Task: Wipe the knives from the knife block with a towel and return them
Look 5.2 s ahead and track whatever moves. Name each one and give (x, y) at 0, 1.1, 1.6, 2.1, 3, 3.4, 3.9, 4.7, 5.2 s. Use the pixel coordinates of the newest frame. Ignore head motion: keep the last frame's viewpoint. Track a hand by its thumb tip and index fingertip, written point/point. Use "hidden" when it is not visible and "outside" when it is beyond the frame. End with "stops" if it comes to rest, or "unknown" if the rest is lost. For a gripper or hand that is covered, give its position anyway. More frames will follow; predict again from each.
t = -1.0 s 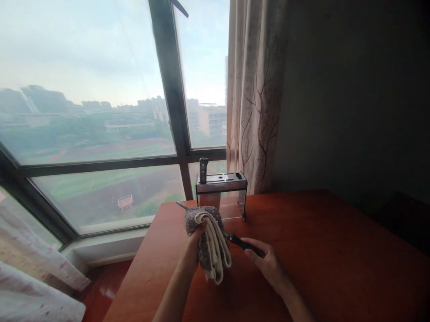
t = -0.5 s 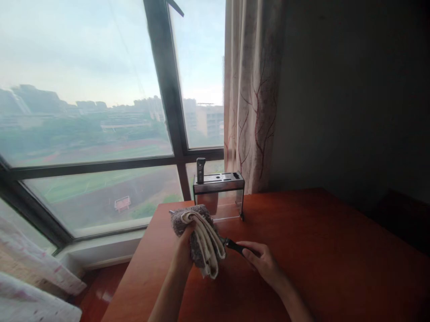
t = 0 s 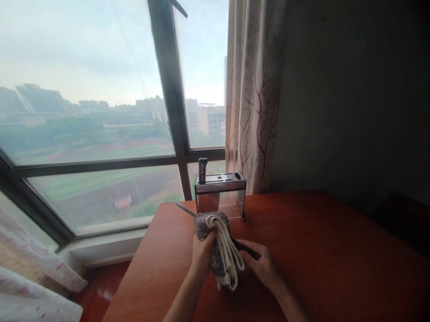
folded grey and cream towel: (218, 245) (223, 247) (219, 246) (210, 246) (212, 241) (214, 236) (220, 239) (216, 237) (222, 241)
left hand: (217, 228)/(214, 227) (223, 231)/(221, 230) (217, 230)/(215, 226) (199, 221)/(201, 218) (192, 222)/(210, 221) (200, 225)/(214, 225) (223, 230)/(217, 225) (218, 228)/(213, 222) (223, 231)/(219, 226)
right hand: (241, 252)/(237, 243) (241, 254)/(235, 241) (248, 246)/(236, 246) (244, 252)/(234, 247) (242, 259)/(236, 246) (239, 256)/(235, 250) (246, 256)/(239, 245) (240, 250)/(235, 241) (247, 250)/(241, 240)

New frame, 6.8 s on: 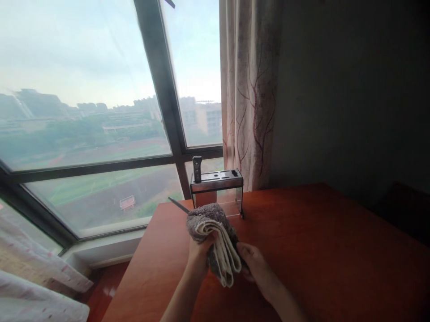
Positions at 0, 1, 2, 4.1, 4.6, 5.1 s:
honing steel with black handle: (212, 231) (217, 224) (203, 245) (203, 249) (200, 248) (209, 247)
folded grey and cream towel: (215, 239) (221, 243) (187, 232) hidden (182, 236) (181, 234)
left hand: (215, 232)/(212, 229) (229, 244)/(222, 233) (176, 223)/(177, 221) unknown
right hand: (237, 243)/(233, 257) (241, 240)/(236, 250) (227, 265)/(223, 259) (223, 264)/(218, 258) (226, 269)/(221, 262) (236, 260)/(235, 263)

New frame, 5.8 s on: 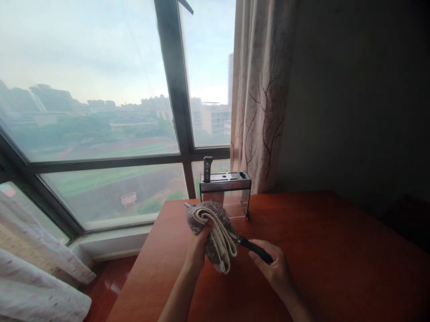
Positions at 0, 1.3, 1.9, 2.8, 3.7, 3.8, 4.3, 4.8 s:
honing steel with black handle: (228, 233) (214, 227) (253, 228) (259, 237) (259, 226) (263, 233) (255, 226) (258, 230)
folded grey and cream towel: (213, 232) (228, 225) (269, 223) (276, 222) (274, 222) (274, 225) (273, 224) (281, 222)
left hand: (212, 223)/(211, 219) (225, 228)/(220, 220) (230, 232)/(232, 221) (249, 248)/(247, 262) (239, 241)/(240, 258) (242, 244)/(244, 264) (241, 240)/(238, 252) (236, 244)/(235, 255)
right hand: (250, 254)/(246, 245) (234, 240)/(220, 227) (284, 226)/(267, 218) (286, 218)/(273, 212) (284, 221)/(277, 215) (288, 222)/(274, 217) (268, 220)/(270, 216) (294, 221)/(282, 217)

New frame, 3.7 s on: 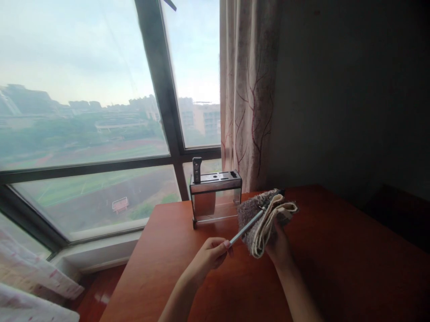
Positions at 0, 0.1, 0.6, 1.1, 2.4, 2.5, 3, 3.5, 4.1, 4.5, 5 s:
left hand: (230, 241)/(232, 259) (233, 245)/(235, 264) (233, 241)/(230, 252) (228, 245)/(228, 256) (229, 240)/(232, 237) (229, 240)/(232, 238) (232, 239)/(231, 259) (228, 239)/(229, 239) (231, 241)/(231, 251) (230, 245)/(226, 248) (232, 243)/(229, 260)
right hand: (274, 218)/(267, 212) (277, 218)/(265, 215) (258, 218)/(261, 214) (283, 217)/(273, 214) (272, 217)/(270, 211) (272, 217)/(270, 211) (273, 223)/(270, 217) (266, 221)/(267, 212) (266, 226)/(267, 216) (268, 223)/(270, 213) (278, 223)/(273, 217)

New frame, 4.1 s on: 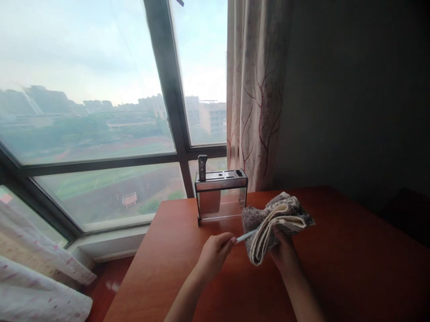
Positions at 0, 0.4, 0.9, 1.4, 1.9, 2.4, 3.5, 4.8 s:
honing steel with black handle: (255, 232) (252, 230) (258, 231) (253, 225) (253, 228) (247, 227) (249, 228) (257, 236)
folded grey and cream towel: (274, 224) (271, 223) (278, 224) (282, 220) (285, 221) (278, 221) (280, 222) (285, 224)
left hand: (235, 239)/(235, 249) (234, 243)/(229, 246) (236, 241)/(232, 258) (229, 235)/(228, 235) (227, 235)/(224, 240) (225, 237)/(222, 237) (224, 237)/(222, 237) (237, 243)/(238, 260)
right hand: (272, 226)/(273, 215) (274, 223)/(276, 213) (284, 223)/(279, 217) (286, 218)/(284, 211) (290, 219)/(286, 212) (283, 218)/(283, 211) (286, 217)/(284, 210) (296, 219)/(283, 216)

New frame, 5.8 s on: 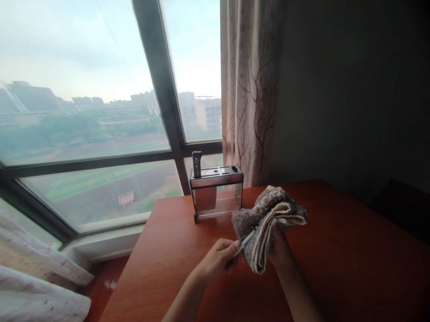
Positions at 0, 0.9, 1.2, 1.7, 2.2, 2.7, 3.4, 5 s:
honing steel with black handle: (252, 234) (239, 226) (249, 230) (248, 234) (242, 221) (237, 216) (233, 225) hidden
folded grey and cream towel: (267, 224) (268, 218) (276, 217) (266, 218) (256, 219) (240, 226) (237, 252) (235, 244)
left hand: (239, 241)/(240, 266) (228, 236)/(229, 232) (235, 239)/(234, 249) (238, 239)/(240, 259) (234, 234)/(235, 238) (232, 235)/(236, 233) (234, 204)/(237, 197) unknown
right hand: (271, 223)/(265, 215) (273, 212)/(271, 207) (286, 213)/(278, 208) unknown

